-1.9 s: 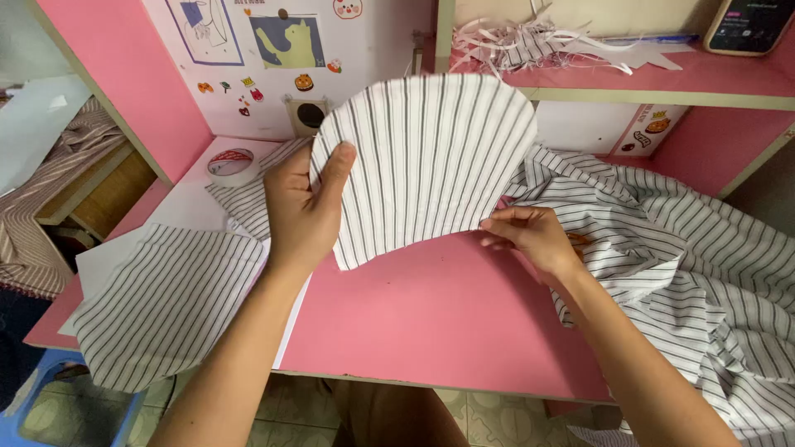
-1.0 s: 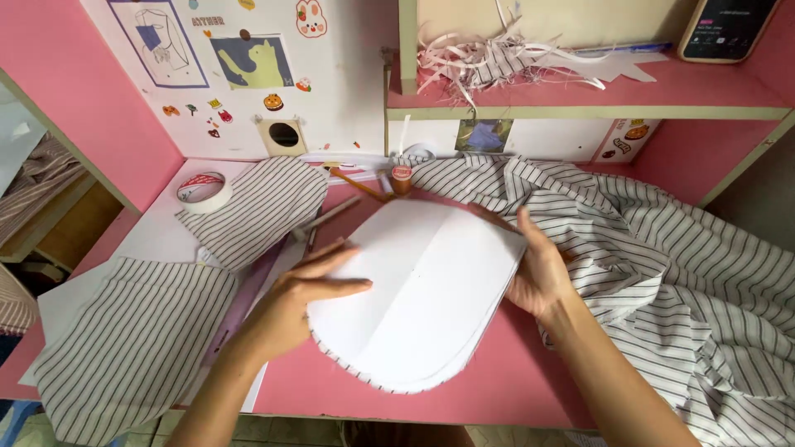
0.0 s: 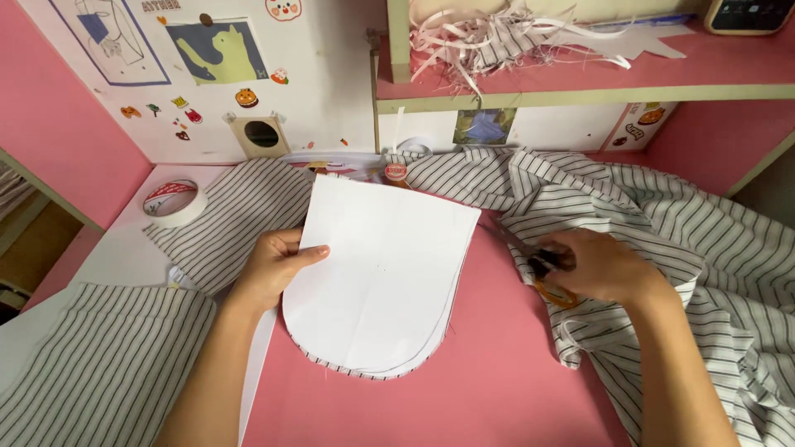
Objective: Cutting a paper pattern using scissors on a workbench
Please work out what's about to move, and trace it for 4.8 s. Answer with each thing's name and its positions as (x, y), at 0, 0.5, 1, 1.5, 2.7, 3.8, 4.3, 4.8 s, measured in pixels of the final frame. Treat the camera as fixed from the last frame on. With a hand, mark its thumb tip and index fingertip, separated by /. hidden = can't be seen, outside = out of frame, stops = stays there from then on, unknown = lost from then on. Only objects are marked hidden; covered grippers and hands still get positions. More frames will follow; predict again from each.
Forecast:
striped fabric piece with white paper pattern: (376, 273) (365, 264) (335, 293) (329, 294) stops
orange-handled scissors: (538, 262) (537, 229) (517, 268) (497, 275) (488, 274) stops
left hand: (328, 251)/(332, 244) (317, 250)/(321, 242) (289, 259)/(301, 242) (285, 262)/(297, 249) (283, 261)/(292, 251) stops
right hand: (549, 277)/(537, 249) (544, 258)/(547, 235) (538, 286)/(495, 273) (507, 293)/(478, 286) (509, 293)/(472, 285) (500, 292)/(492, 297) (503, 291)/(469, 272) (506, 293)/(469, 273)

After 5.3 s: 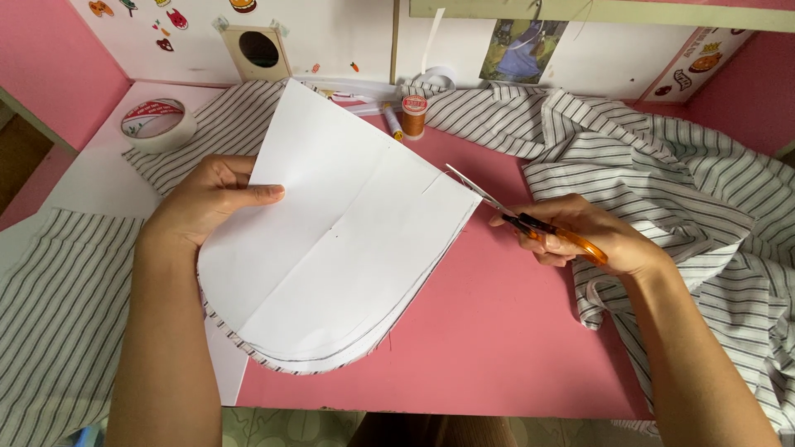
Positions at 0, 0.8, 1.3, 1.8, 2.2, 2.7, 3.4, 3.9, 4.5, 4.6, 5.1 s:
orange-handled scissors: (523, 222) (520, 224) (515, 224) (518, 223) (516, 221) (512, 221) (511, 227) (512, 225) (501, 225) (496, 225) (492, 222)
left hand: (284, 194)/(295, 185) (281, 192)/(287, 188) (280, 192)/(286, 187) (282, 192)/(284, 192) (282, 192)/(279, 195) (277, 191)/(282, 188) (281, 193)/(285, 194) (283, 195)/(289, 190) (289, 198)/(296, 196) stops
right hand: (540, 244)/(498, 222) (530, 248)/(497, 217) (526, 250)/(492, 220) (533, 246)/(493, 226) (536, 242)/(489, 224) (520, 246)/(487, 222) (519, 249)/(487, 222) (524, 247)/(487, 231) (512, 249)/(478, 220) (507, 247)/(475, 219) (500, 246)/(475, 219)

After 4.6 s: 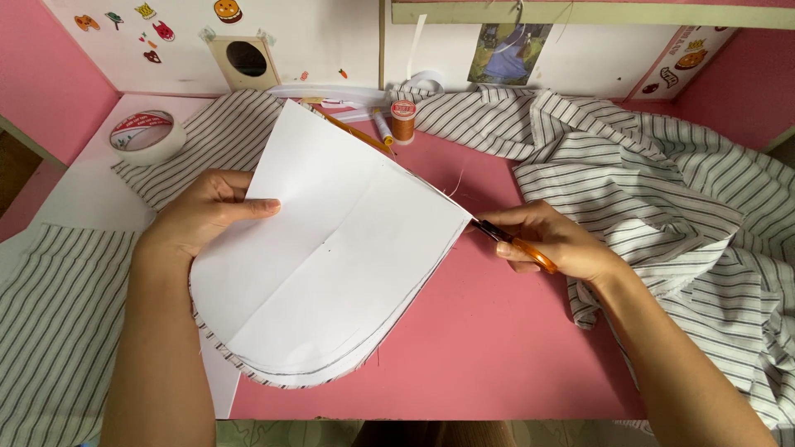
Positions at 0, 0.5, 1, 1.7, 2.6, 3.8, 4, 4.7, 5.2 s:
striped fabric piece with white paper pattern: (325, 246) (325, 244) (326, 243) (325, 246) (321, 241) (394, 286) (393, 294) (389, 296) (387, 297)
left hand: (279, 208)/(286, 206) (278, 208)/(287, 203) (280, 208)/(290, 202) (280, 207)/(282, 208) (277, 207)/(282, 205) (351, 218)/(358, 215) (350, 222)/(356, 220) (361, 226)/(369, 220) (361, 226)/(373, 219)
right hand: (496, 250)/(465, 223) (490, 249)/(465, 223) (498, 239)/(471, 229) (508, 252)/(464, 242) (495, 251)/(464, 225) (488, 242)/(449, 222) (488, 244)/(445, 221) (482, 241)/(444, 217) (478, 244)/(443, 218)

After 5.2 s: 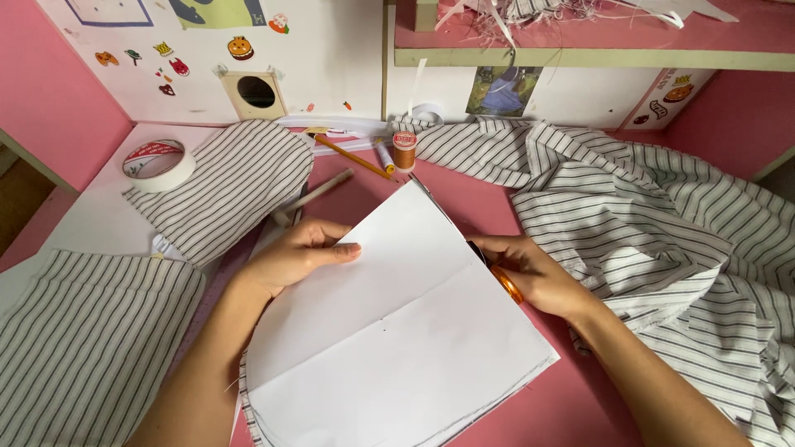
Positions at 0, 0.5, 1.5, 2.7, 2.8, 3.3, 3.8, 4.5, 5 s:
striped fabric piece with white paper pattern: (389, 323) (388, 326) (384, 326) (409, 317) (420, 310) (411, 224) (424, 230) (424, 228) (416, 208)
orange-handled scissors: (475, 251) (473, 251) (475, 252) (482, 229) (494, 222) (548, 194) (558, 193) (549, 206) (565, 192)
left hand: (364, 252)/(376, 245) (365, 256)/(371, 254) (367, 257)/(379, 250) (375, 267)/(388, 245) (375, 278)/(379, 266) (358, 221)/(333, 237) (367, 239)/(337, 252) (338, 222)/(355, 242) (333, 218)/(364, 244)
right hand: (478, 271)/(444, 246) (475, 269)/(440, 249) (473, 273)/(439, 247) (466, 261)/(464, 232) (474, 250)/(478, 222) (526, 210)/(526, 195) (509, 213)/(525, 203) (512, 222)/(521, 215) (536, 190)/(531, 199)

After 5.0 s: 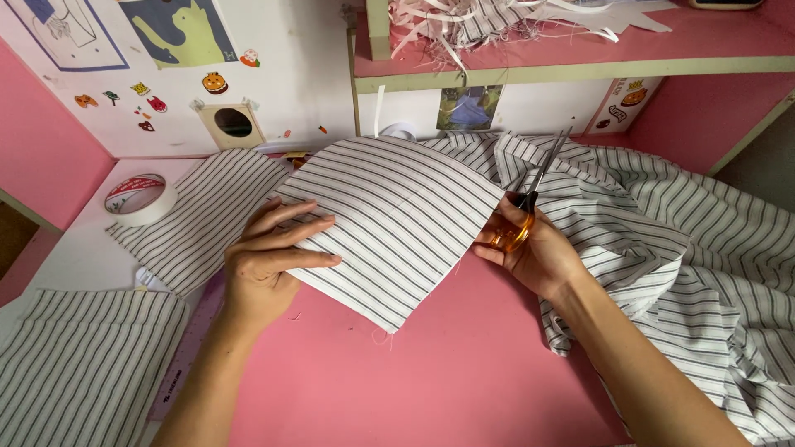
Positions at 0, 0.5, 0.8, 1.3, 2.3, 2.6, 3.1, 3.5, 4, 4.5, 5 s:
striped fabric piece with white paper pattern: (388, 226) (383, 227) (379, 245) (385, 274) (391, 280) (396, 298) (395, 300) (401, 302) (410, 325) (419, 298) (413, 298)
orange-handled scissors: (528, 201) (530, 207) (515, 222) (502, 236) (511, 253) stops
left hand: (307, 242)/(337, 265) (307, 251)/(342, 269) (307, 262)/(342, 270) (327, 254)/(334, 249) (379, 379)/(379, 383) (374, 399)/(377, 404) (375, 373)/(374, 380) (348, 291)/(351, 286) (394, 235)/(387, 230) (385, 221)/(383, 210) (331, 275)/(331, 279)
right hand: (503, 200)/(499, 209) (490, 223)/(497, 197) (476, 239)/(488, 217) (523, 254)/(507, 228) (455, 369)/(435, 354) outside/(409, 392) (423, 446)/(406, 396) outside/(404, 409) outside/(400, 445) (353, 380)/(344, 325) (376, 394)/(358, 329)

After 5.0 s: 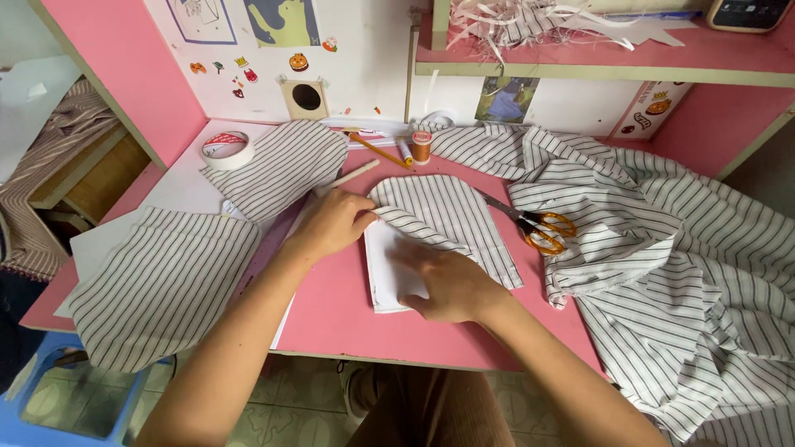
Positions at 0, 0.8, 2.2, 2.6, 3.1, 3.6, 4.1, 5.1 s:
striped fabric piece with white paper pattern: (437, 238) (434, 226) (440, 264) (429, 265) (427, 268) (419, 274) stops
left hand: (375, 215)/(374, 220) (380, 154)/(375, 167) (401, 243)/(407, 244) (394, 299)/(414, 290) (429, 306)/(437, 305) (434, 343)/(441, 340) (427, 350)/(436, 353) (426, 366)/(428, 363)
right hand: (401, 299)/(392, 254) (358, 326)/(373, 264) (504, 227)/(496, 236) (470, 245)/(459, 230) (475, 333)/(458, 276) (477, 334)/(466, 301) (475, 330)/(465, 320) (472, 330)/(457, 316)

